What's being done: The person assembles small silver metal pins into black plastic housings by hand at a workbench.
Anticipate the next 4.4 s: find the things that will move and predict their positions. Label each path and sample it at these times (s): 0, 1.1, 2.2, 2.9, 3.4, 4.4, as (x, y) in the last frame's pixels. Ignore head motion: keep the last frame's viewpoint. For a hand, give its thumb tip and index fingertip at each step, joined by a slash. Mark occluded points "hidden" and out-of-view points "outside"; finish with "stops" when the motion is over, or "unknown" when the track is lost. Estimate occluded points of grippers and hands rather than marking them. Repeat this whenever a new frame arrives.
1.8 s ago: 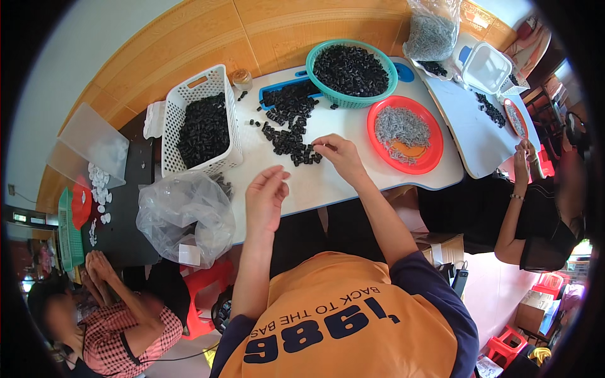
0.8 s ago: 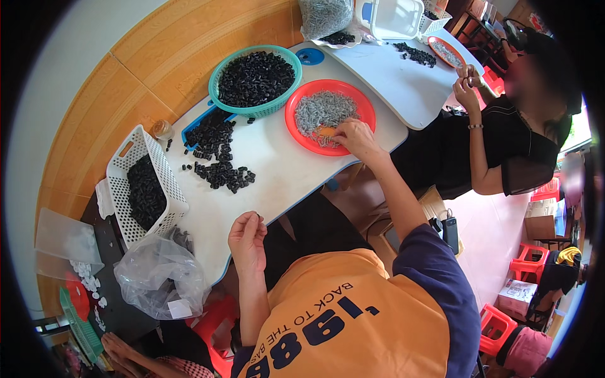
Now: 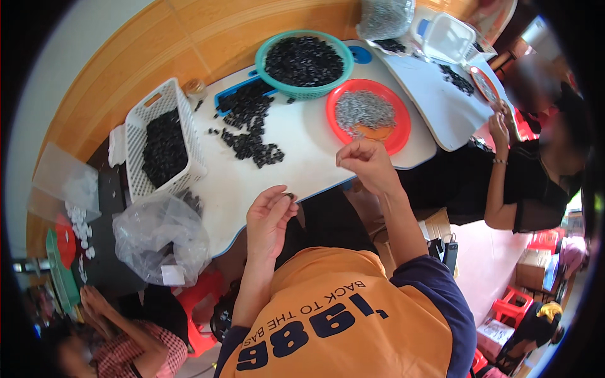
black plastic housing: (289, 197) (280, 214) (260, 207) (270, 216) (275, 219) hidden
black plastic housing: hidden hidden (267, 206) (272, 213) (279, 218) hidden
left hand: (282, 199)/(284, 190) (271, 215)/(274, 208) (252, 210)/(254, 202) (261, 217)/(264, 207) (269, 224)/(271, 214) (271, 226)/(274, 220)
right hand: (339, 164)/(338, 160) (284, 210)/(275, 198) (271, 210)/(269, 203) (272, 226)/(271, 214) (278, 231)/(268, 215) (277, 237)/(266, 223)

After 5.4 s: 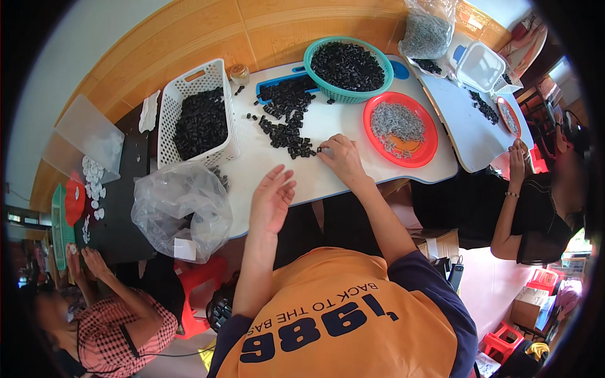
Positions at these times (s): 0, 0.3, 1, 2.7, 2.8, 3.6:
black plastic housing: (319, 149) (314, 184) (308, 189) (315, 197) (315, 197) (310, 199)
left hand: (279, 176)/(283, 168) (308, 186)/(308, 179) (305, 192)/(305, 187) (313, 202)/(311, 194) (313, 202)/(311, 194) (308, 204)/(306, 197)
right hand: (321, 156)/(323, 148) (318, 195)/(318, 182) (392, 150)/(394, 148) (401, 138)/(400, 135) stops

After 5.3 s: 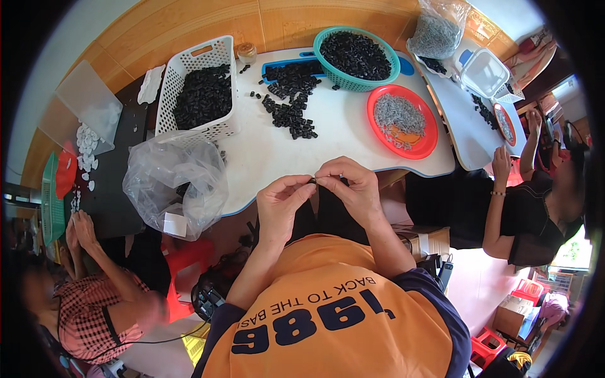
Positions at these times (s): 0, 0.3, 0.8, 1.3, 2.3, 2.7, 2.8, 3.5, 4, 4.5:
black plastic housing: (312, 180) (306, 178) (296, 174) (293, 166) (300, 183) (303, 184) (303, 185) hidden hidden hidden
black plastic housing: hidden hidden (313, 125) (304, 157) (304, 181) (307, 183) (308, 184) hidden hidden hidden
black plastic housing: hidden hidden hidden hidden hidden hidden hidden hidden (315, 136) (313, 158)
left hand: (309, 189)/(308, 177) (304, 186)/(303, 175) (292, 180)/(291, 171) (286, 172)/(287, 161) (291, 183)/(295, 168) (296, 188)/(299, 175) (297, 189)/(300, 178) (296, 189)/(300, 185) (224, 124)/(229, 117) (312, 159)/(312, 156)
right hand: (321, 183)/(319, 177) (315, 189)/(309, 179) (318, 129)/(318, 124) (308, 159)/(306, 153) (299, 194)/(290, 176) (302, 197)/(295, 180) (304, 197)/(295, 182) (301, 200)/(292, 185) (318, 139)/(318, 130) (320, 164)/(319, 151)

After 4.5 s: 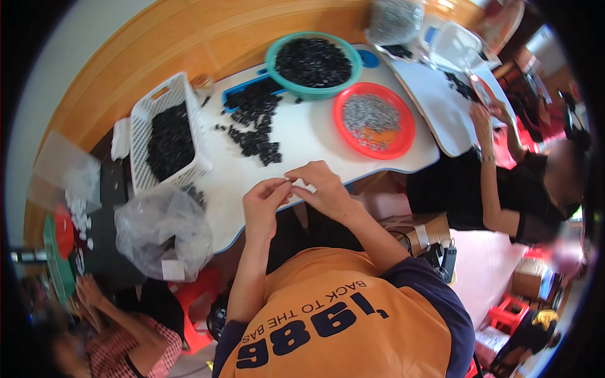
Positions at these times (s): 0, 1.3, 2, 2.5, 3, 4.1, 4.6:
black plastic housing: (288, 180) (282, 195) (283, 196) (296, 186) (286, 194) (266, 195) (272, 204)
black plastic housing: hidden hidden hidden hidden hidden (275, 144) (275, 208)
small silver metal pin: hidden hidden (360, 131) (323, 161) (283, 198) hidden hidden
left hand: (285, 185)/(285, 180) (282, 199)/(281, 194) (282, 201)/(281, 196) (285, 191)/(287, 183) (277, 204)/(274, 194) (253, 204)/(254, 198) (260, 219)/(260, 210)
right hand: (294, 189)/(290, 177) (368, 137)/(371, 133) (369, 132)/(369, 129) (327, 166)/(323, 160) (293, 202)/(286, 193) (289, 151)/(283, 145) (279, 209)/(272, 204)

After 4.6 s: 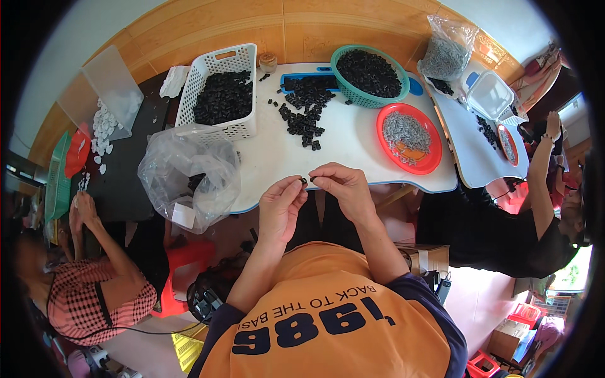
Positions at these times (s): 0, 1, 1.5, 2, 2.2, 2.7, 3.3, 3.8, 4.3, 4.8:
black plastic housing: (303, 181) (305, 215) (309, 216) (321, 196) (326, 189) (332, 188) (331, 184) (334, 186) (329, 183) (328, 187)
black plastic housing: (313, 179) (311, 216) (317, 215) (324, 196) (328, 190) (334, 189) (334, 186) (337, 186) (331, 185) (330, 187)
left hand: (295, 185)/(297, 177) (296, 214)/(296, 205) (301, 218)/(304, 210) (313, 199)/(315, 194) (318, 192)/(320, 187) (325, 192)/(327, 188) (326, 190)/(329, 184) (328, 190)/(327, 182) (326, 191)/(325, 178) (322, 191)/(323, 184)
right hand: (316, 180)/(311, 174) (302, 227)/(296, 208) (306, 228)/(301, 210) (320, 208)/(314, 189) (326, 201)/(317, 182) (333, 197)/(324, 181) (333, 195)/(325, 178) (335, 196)/(327, 180) (332, 195)/(325, 177) (328, 196)/(321, 179)

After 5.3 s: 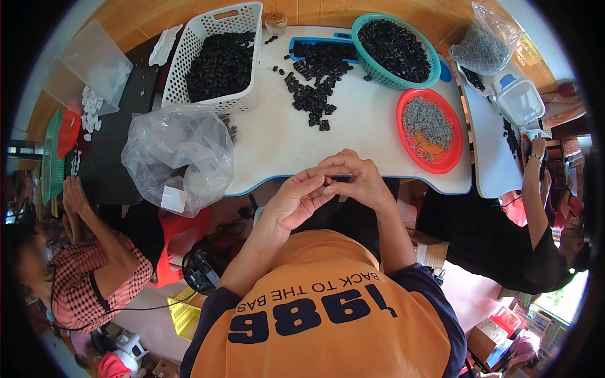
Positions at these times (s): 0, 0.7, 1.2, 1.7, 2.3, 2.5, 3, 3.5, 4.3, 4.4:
black plastic housing: (327, 181) (317, 171) (317, 172) (318, 172) (310, 169) (316, 177) (323, 177) (325, 180) (329, 187) (329, 186)
black plastic housing: hidden hidden hidden hidden hidden (321, 177) (326, 177) (327, 180) (332, 186) (331, 186)
left hand: (316, 175)/(322, 171) (308, 168)/(310, 170) (306, 168)/(310, 167) (306, 170)/(312, 167) (307, 173)/(310, 166) (306, 176)/(313, 170) (311, 181)/(317, 170) (316, 184)/(323, 174) (319, 189)/(324, 182) (319, 188)/(324, 182)
right hand: (325, 189)/(322, 175) (326, 176)/(324, 166) (324, 177)/(324, 169) (321, 181)/(324, 171) (320, 180)/(317, 170) (316, 189)/(311, 170) (321, 189)/(318, 171) (322, 192)/(320, 175) (327, 199)/(322, 181) (327, 199)/(322, 181)

